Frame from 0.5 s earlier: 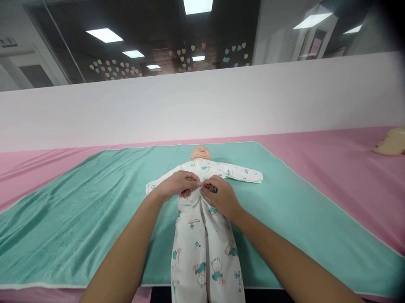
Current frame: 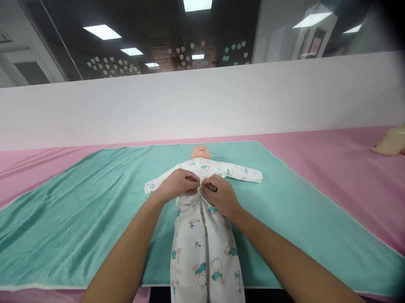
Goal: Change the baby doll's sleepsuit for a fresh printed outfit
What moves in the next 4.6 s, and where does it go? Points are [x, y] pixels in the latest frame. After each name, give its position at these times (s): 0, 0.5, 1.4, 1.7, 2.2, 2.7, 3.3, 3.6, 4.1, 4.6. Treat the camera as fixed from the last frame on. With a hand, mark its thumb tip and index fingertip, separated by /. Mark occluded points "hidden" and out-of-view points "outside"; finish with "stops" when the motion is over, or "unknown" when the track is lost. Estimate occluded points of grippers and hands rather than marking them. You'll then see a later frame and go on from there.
baby doll: [200, 154] [200, 154] [200, 154] [200, 154] [200, 154] [200, 154] [200, 154] [200, 154] [200, 154] [202, 141]
white printed baby top: [201, 173] [201, 173] [202, 173] [202, 172] [201, 173] [202, 173] [202, 178] [203, 178] [203, 179] [203, 160]
white printed baby pants: [204, 248] [204, 248] [204, 248] [204, 248] [204, 248] [204, 248] [204, 248] [204, 248] [204, 248] [205, 221]
left hand: [198, 185]/[200, 186] [199, 185]/[201, 185] [199, 184]/[197, 185] [199, 185]/[198, 185] [198, 186]/[197, 183] [196, 178]/[200, 178] [144, 187]/[144, 187] [147, 182]/[147, 181] [158, 188]/[160, 187] [194, 164]/[193, 162]
right hand: [207, 188]/[204, 190] [206, 187]/[204, 190] [206, 186]/[204, 187] [205, 186]/[203, 188] [205, 184]/[204, 188] [206, 183]/[206, 183] [256, 173]/[259, 176] [259, 172]/[259, 171] [249, 174]/[246, 179] [217, 162]/[214, 158]

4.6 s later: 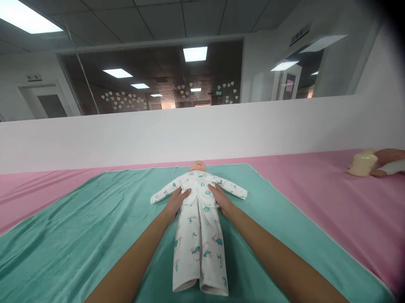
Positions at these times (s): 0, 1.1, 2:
white printed baby pants: [200, 242] [205, 223] [205, 223]
left hand: [191, 188]/[191, 186] [184, 200]/[184, 202] [187, 202]/[192, 195]
right hand: [210, 186]/[208, 182] [215, 194]/[211, 194] [221, 202]/[220, 203]

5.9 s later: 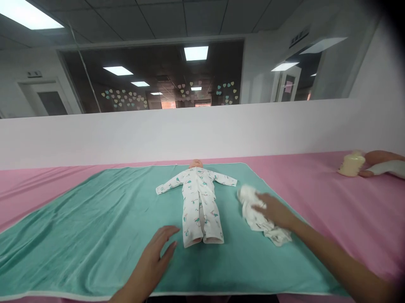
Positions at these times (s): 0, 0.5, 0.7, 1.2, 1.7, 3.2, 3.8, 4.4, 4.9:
left hand: [175, 244]/[181, 232] [190, 178]/[194, 173] [193, 172]/[198, 169] [192, 172]/[197, 167] [194, 173]/[200, 170] [194, 178]/[198, 174] [195, 178]/[198, 176] [193, 182]/[197, 182] [196, 186]/[199, 184]

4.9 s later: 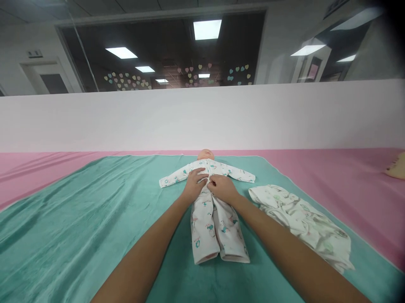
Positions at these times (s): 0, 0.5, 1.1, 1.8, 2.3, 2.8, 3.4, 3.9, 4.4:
baby doll: [206, 155] [206, 155] [206, 155] [204, 156] [205, 156] [201, 165] [202, 164] [199, 165] [198, 165]
white printed baby top: [208, 172] [208, 172] [227, 175] [182, 182] [186, 184] stops
left hand: [206, 180]/[210, 177] [206, 180]/[209, 179] [171, 174]/[170, 171] [188, 171]/[187, 165] [182, 170]/[184, 167] [178, 176]/[181, 174] [183, 173]/[181, 174] [177, 174]/[177, 173] [173, 173]/[175, 172]
right hand: [211, 183]/[213, 186] [213, 177]/[214, 182] [252, 174]/[250, 179] [191, 170]/[191, 167] [191, 173]/[188, 168] [198, 166]/[195, 161] stops

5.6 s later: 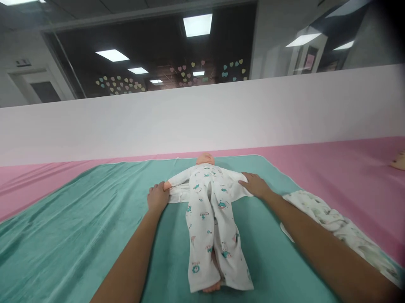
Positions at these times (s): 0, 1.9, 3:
baby doll: [205, 163] [179, 160] [184, 169]
white printed baby top: [233, 185] [226, 186] [233, 199]
white printed baby pants: [213, 226] [213, 226] [192, 234]
left hand: [167, 188]/[165, 184] [198, 164]/[199, 160] [180, 196]/[176, 178]
right hand: [239, 181]/[240, 173] [259, 172]/[258, 173] [203, 191]/[208, 174]

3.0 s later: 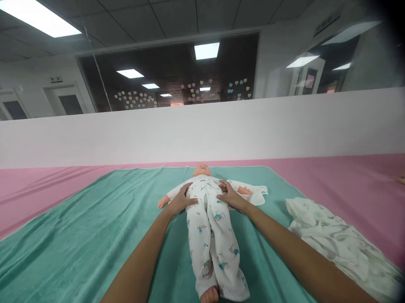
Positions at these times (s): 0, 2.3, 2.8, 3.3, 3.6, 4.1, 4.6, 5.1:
baby doll: [202, 175] [202, 223] [202, 223] [202, 223] [199, 191] [197, 185] [188, 184] [119, 189]
white printed baby pants: [212, 232] outside hidden [171, 257] [172, 243] stops
left hand: [198, 200]/[192, 183] outside unknown

